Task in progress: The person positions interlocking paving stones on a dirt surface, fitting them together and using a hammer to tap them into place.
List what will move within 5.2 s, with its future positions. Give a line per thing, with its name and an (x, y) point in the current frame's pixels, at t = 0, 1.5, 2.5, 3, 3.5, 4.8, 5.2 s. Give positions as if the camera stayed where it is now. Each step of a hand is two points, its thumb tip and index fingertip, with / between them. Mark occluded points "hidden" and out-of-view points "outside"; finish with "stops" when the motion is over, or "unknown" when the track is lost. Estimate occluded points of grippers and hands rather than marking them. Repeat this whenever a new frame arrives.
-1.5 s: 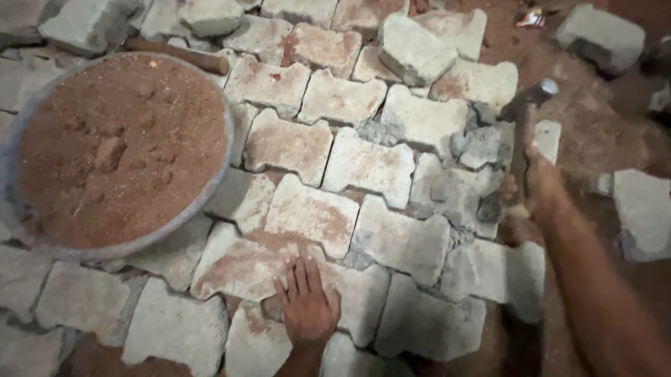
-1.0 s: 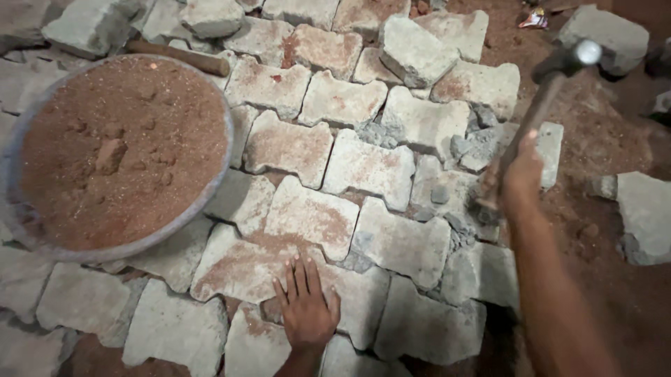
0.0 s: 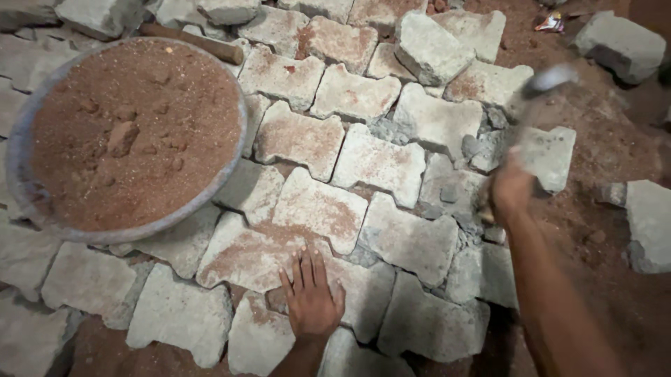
hammer with wooden handle: (521, 128) (563, 278) stops
right hand: (515, 143)/(499, 169) (427, 206)/(440, 185) (367, 204)/(366, 196) (366, 202)/(356, 194) (356, 194)/(361, 185) (290, 188)/(287, 174) (486, 264)/(496, 245)

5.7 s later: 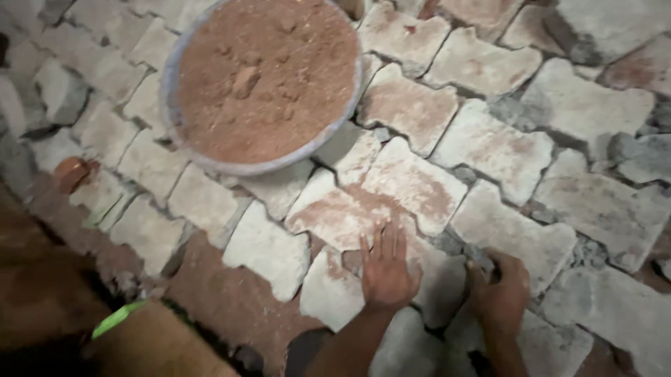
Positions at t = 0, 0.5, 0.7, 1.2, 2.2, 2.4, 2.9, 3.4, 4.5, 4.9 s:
flat grey stone chip: (477, 257) (450, 314) (374, 278) (366, 271) (351, 258) (350, 258) (356, 251) stops
left hand: (419, 267)/(400, 228) (412, 329)/(411, 304) (338, 290)/(323, 277) (345, 269)/(346, 256) (347, 258)/(334, 252) (343, 253)/(328, 248) (312, 206)/(284, 186) (365, 266)/(341, 234) (651, 236)/(670, 233) (629, 157)/(635, 155)
right hand: (473, 267)/(496, 252) (450, 323)/(461, 312) (375, 289)/(379, 274) (478, 376)/(489, 365) (576, 300)/(605, 296) (583, 268)/(628, 260) (592, 161)/(620, 137) (439, 332)/(462, 318) (600, 307)/(658, 331) (598, 306)/(662, 330)

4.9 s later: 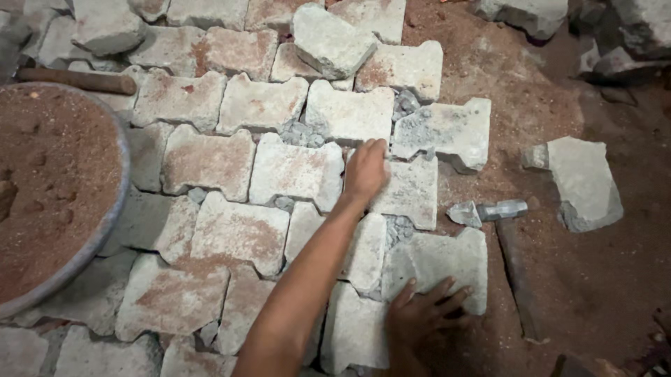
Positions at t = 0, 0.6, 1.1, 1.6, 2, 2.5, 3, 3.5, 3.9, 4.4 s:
small pale stone chip: hidden hidden hidden (276, 370) (276, 370) (276, 370) (276, 370) (146, 367) (152, 358) (152, 350)
left hand: (378, 154)/(381, 151) (429, 156)/(435, 150) (455, 174)/(450, 169) (405, 250)/(398, 239) (204, 359)/(195, 345) (189, 366)/(194, 355) outside/(251, 363) (151, 376)/(125, 366) (139, 374)/(141, 367) outside
right hand: (411, 281)/(453, 278) (416, 279)/(459, 276) (441, 276)/(484, 275) (420, 278)/(458, 272) (407, 285)/(442, 280) (404, 296)/(438, 290) (400, 293)/(427, 290) (403, 281)/(439, 282) (408, 283)/(441, 281) (395, 295)/(417, 286)

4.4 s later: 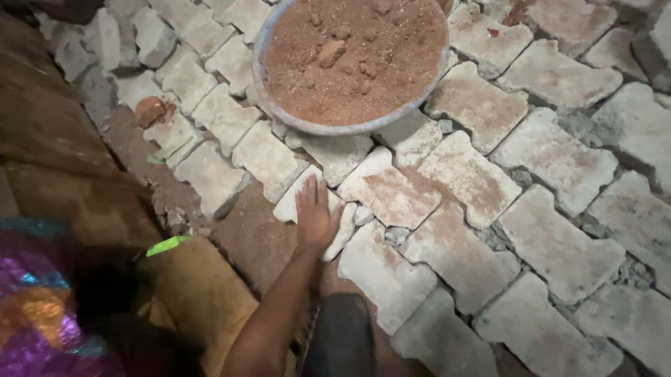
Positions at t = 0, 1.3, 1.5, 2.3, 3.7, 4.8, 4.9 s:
hammer with wooden handle: hidden (409, 237) (397, 237) (389, 232) (501, 323) outside outside
left hand: (341, 203)/(321, 184) (338, 199)/(340, 174) (338, 200)/(340, 174) (337, 199)/(339, 175) (425, 249)/(409, 209) (430, 186)/(413, 156) (424, 183)/(406, 152)
right hand: (586, 327)/(618, 338) (407, 263)/(405, 281) (400, 259)/(403, 275) (393, 260)/(406, 266) (501, 360)/(530, 356) (641, 318)/outside (602, 286)/outside

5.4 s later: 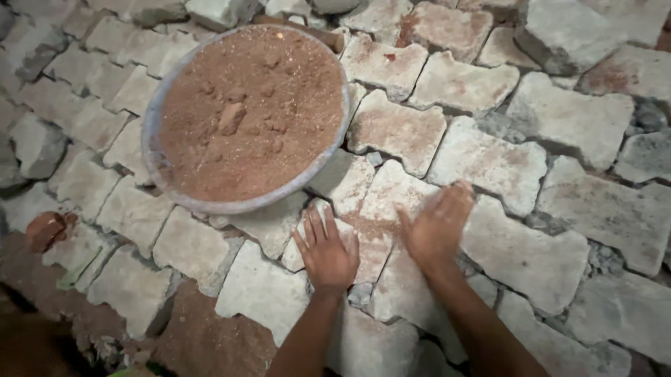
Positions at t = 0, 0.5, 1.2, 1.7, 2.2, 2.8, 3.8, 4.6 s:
left hand: (354, 235)/(323, 207) (359, 237)/(329, 207) (357, 239)/(328, 209) (358, 238)/(331, 209) (356, 240)/(330, 211) (353, 239)/(332, 212) (357, 234)/(338, 208) (361, 229)/(343, 203)
right hand: (399, 212)/(438, 186) (552, 211)/(589, 208) (547, 231)/(553, 224) (509, 275)/(519, 268) (483, 262)/(475, 252) (469, 300)/(465, 276) (429, 303)/(482, 285) outside

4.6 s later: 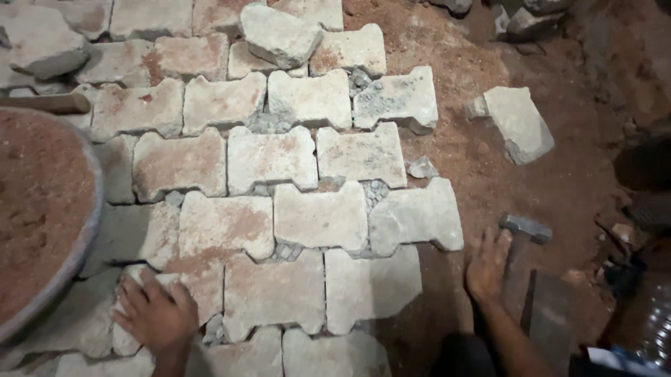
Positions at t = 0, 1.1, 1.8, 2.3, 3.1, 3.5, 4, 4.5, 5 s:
broken paving stone: (517, 124) (517, 124) (517, 124) (517, 124) (517, 124) (517, 124) (517, 124) (510, 121) (542, 145)
angular grey stone chunk: (421, 168) (421, 168) (421, 168) (421, 168) (425, 167) (414, 150) (345, 125) (270, 99) (270, 99)
left hand: (178, 284)/(143, 271) (179, 282)/(146, 272) (176, 291)/(140, 277) (276, 235)/(249, 215) (333, 181)/(309, 165) (332, 179)/(308, 164) (333, 178)/(306, 164) stops
right hand: (471, 244)/(487, 229) (408, 312)/(411, 304) (394, 338)/(400, 334) (413, 297)/(415, 293) (418, 173)/(422, 156) (412, 149)/(425, 141) (403, 114)/(421, 111) (492, 141)/(541, 102) (515, 156)/(577, 135)

